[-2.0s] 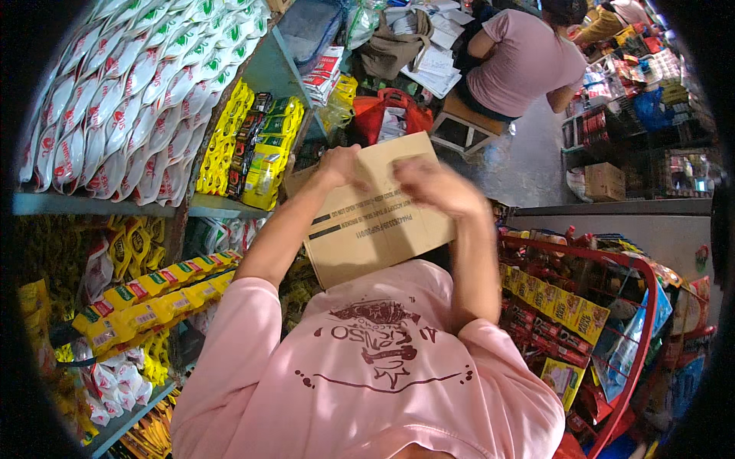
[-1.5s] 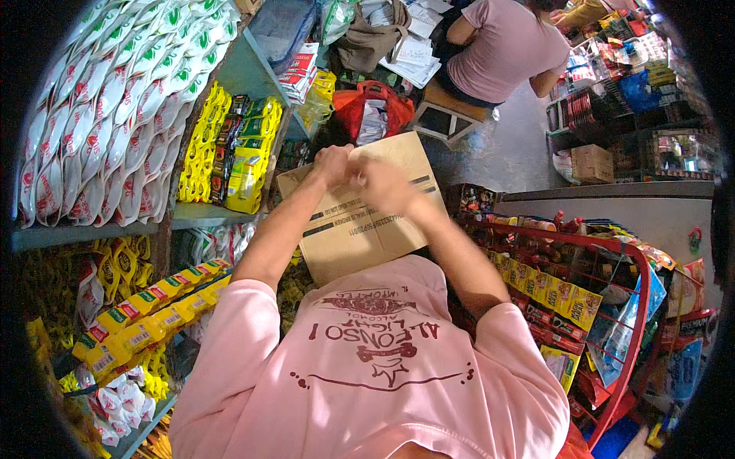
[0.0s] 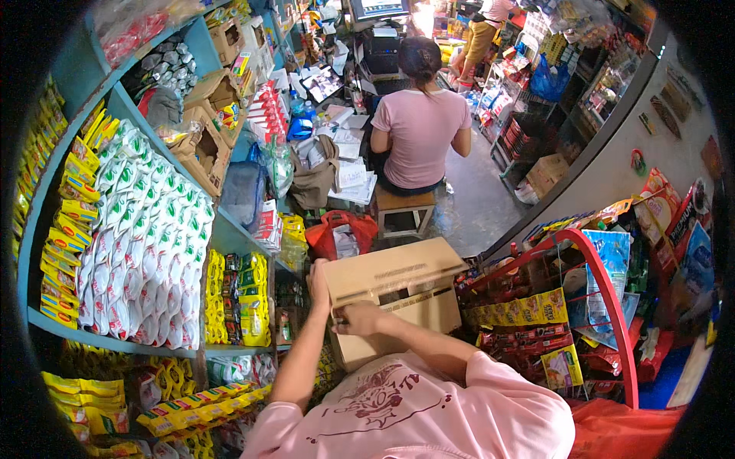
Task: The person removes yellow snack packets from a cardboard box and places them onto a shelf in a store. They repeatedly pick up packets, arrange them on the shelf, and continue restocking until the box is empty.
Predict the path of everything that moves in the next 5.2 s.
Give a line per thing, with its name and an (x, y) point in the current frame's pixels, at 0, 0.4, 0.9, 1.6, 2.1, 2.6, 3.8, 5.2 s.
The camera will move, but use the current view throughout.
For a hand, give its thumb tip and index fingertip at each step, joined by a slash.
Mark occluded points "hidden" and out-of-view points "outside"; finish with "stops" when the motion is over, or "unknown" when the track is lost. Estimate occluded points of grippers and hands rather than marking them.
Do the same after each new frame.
brown cardboard box: (393, 298) (374, 291) (377, 290) (362, 300) (358, 299) (350, 300) (383, 279) (406, 267)
left hand: (329, 268)/(324, 259) (311, 284)/(308, 286) (288, 297)/(285, 280) (377, 248)/(375, 247) (382, 249)/(377, 240) (377, 346)/(367, 334) (325, 330)/(334, 314) (335, 395)/(324, 392)
right hand: (337, 330)/(344, 320) (331, 335)/(337, 330) (408, 298)/(417, 280) (371, 316)/(374, 316) (388, 331)/(386, 328) (368, 339)/(375, 331) (420, 263)/(426, 254) (408, 274)/(411, 275)

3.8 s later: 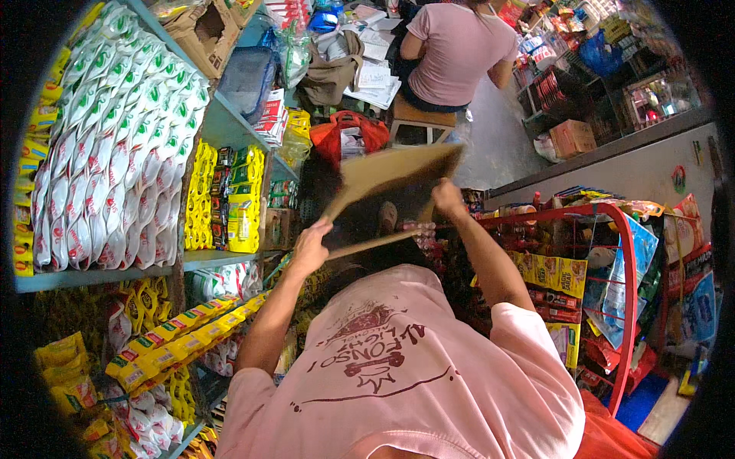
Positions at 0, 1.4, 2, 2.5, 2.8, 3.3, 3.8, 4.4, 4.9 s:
brown cardboard box: (388, 195) (412, 191) hidden hidden hidden hidden (405, 165) stops
red-rimmed wire basket of yellow packets: hidden hidden (326, 338) (326, 338) (326, 338) (326, 338) (326, 338) (343, 336) (352, 356)
left hand: (319, 244)/(331, 227) (319, 314)/(308, 309) (355, 292)/(351, 296) (376, 324)/(375, 326) (378, 335)/(377, 336) (370, 334)/(373, 333) (361, 339)/(366, 336) (363, 349)/(370, 345) (385, 377)/(393, 370)
right hand: (432, 187)/(439, 178) (412, 195)/(414, 196) (347, 191)/(345, 190) (326, 274)/(322, 277) (323, 329)/(320, 328) (329, 335)/(326, 333) (324, 340)/(320, 339) (323, 348)/(318, 346) (313, 368)/(305, 364)

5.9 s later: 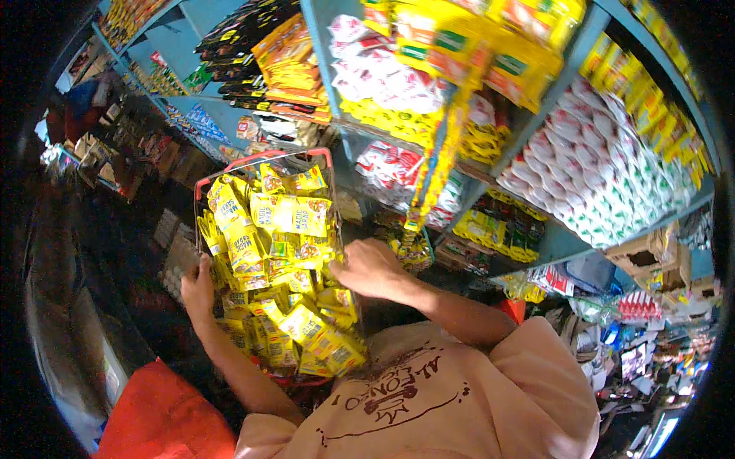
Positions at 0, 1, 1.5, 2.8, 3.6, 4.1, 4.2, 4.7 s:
red-rimmed wire basket of yellow packets: (279, 266) (430, 311) (479, 298) (496, 277) (497, 267) stops
left hand: (204, 254)/(199, 265) (409, 241)/(390, 245) (474, 258)/(469, 253) (484, 250)/(494, 240) (482, 265)/(486, 259) (485, 289)/(486, 269) (475, 291)/(487, 262) (476, 273)/(484, 242)
right hand: (332, 263)/(355, 268) (413, 369)/(406, 376) (448, 354)/(442, 352) (447, 326)/(443, 328) (490, 270)/(495, 288) (473, 292)/(479, 283) (500, 299)/(507, 280) (521, 285)/(536, 257)

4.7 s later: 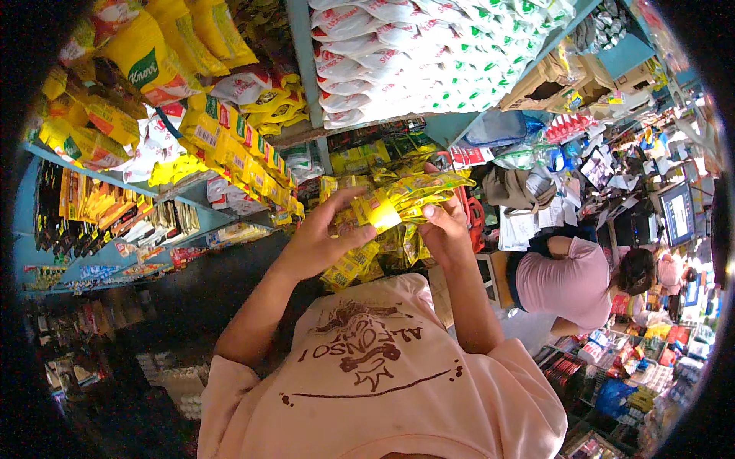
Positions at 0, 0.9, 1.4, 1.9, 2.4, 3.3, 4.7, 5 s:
bundle of yellow sachets: (402, 200) (397, 193) (398, 207) (358, 201) (353, 189) (357, 180) (424, 170) (445, 172)
left hand: (370, 231)/(360, 192) (361, 226)/(362, 207) (363, 184)/(354, 172) (340, 164)/(370, 175) (327, 154)/(357, 163) (330, 141)/(357, 147) (361, 162)/(363, 150) (393, 182)/(391, 149)
right hand: (424, 209)/(424, 166) (422, 183)/(433, 159) (401, 204)/(384, 203) (387, 222)/(391, 212) (382, 234)/(382, 218) (378, 222)/(383, 200) (446, 209)/(458, 167) (482, 207)/(486, 158)

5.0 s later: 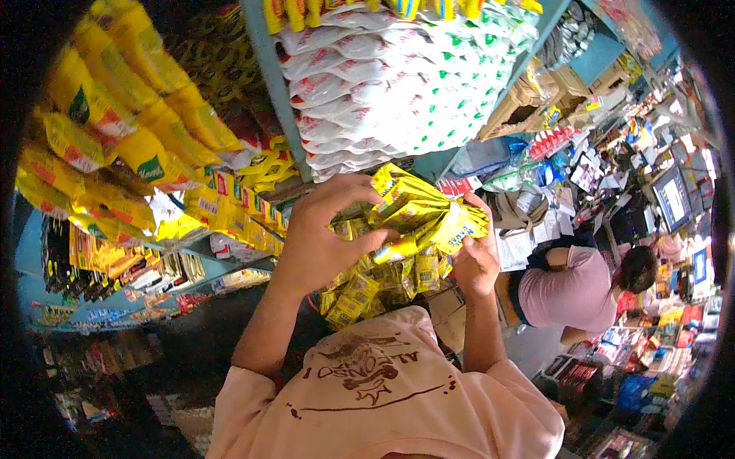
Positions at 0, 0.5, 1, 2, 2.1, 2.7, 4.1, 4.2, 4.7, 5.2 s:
bundle of yellow sachets: (425, 216) (401, 252) (394, 324) (396, 301) (399, 299) (397, 265) hidden hidden hidden hidden
bundle of yellow sachets: hidden hidden hidden hidden hidden hidden (425, 262) (425, 262) (423, 262) (379, 296)
left hand: (379, 230)/(374, 200) (369, 246)/(351, 229) (372, 309)/(374, 290) (389, 296)/(379, 261) (389, 293)/(377, 258) (375, 260)/(370, 250) (340, 282)/(335, 271) (338, 289)/(332, 277) (366, 311)/(356, 290) (379, 289)/(372, 250)
right hand: (467, 240)/(468, 191) (458, 265)/(429, 230) (377, 299)/(357, 307) (402, 305)/(382, 304) (411, 301)/(385, 295) (420, 268)/(416, 242) unknown

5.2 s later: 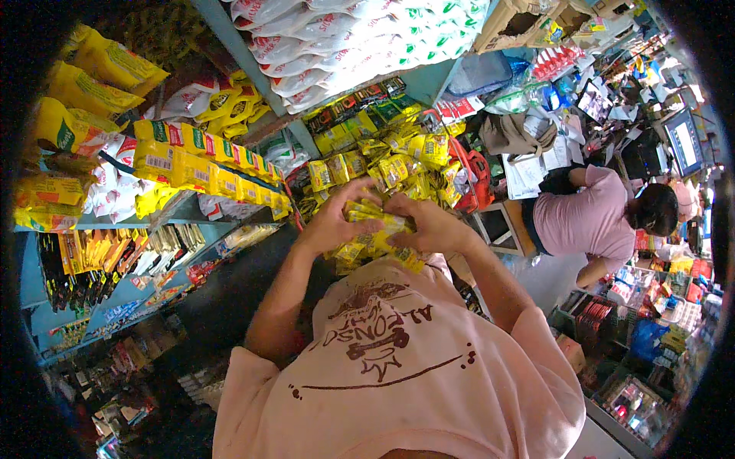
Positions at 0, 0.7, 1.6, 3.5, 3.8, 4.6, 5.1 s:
bundle of yellow sachets: hidden hidden hidden (365, 224) (370, 213) outside hidden
left hand: (380, 224)/(369, 182) (368, 235)/(351, 219) (374, 252)/(346, 205) (366, 238)/(352, 209) (381, 222)/(361, 194) (457, 123)/(454, 85) (367, 215)/(359, 190)
right hand: (393, 240)/(393, 212) (394, 251)/(401, 226) (403, 236)/(415, 193) unknown

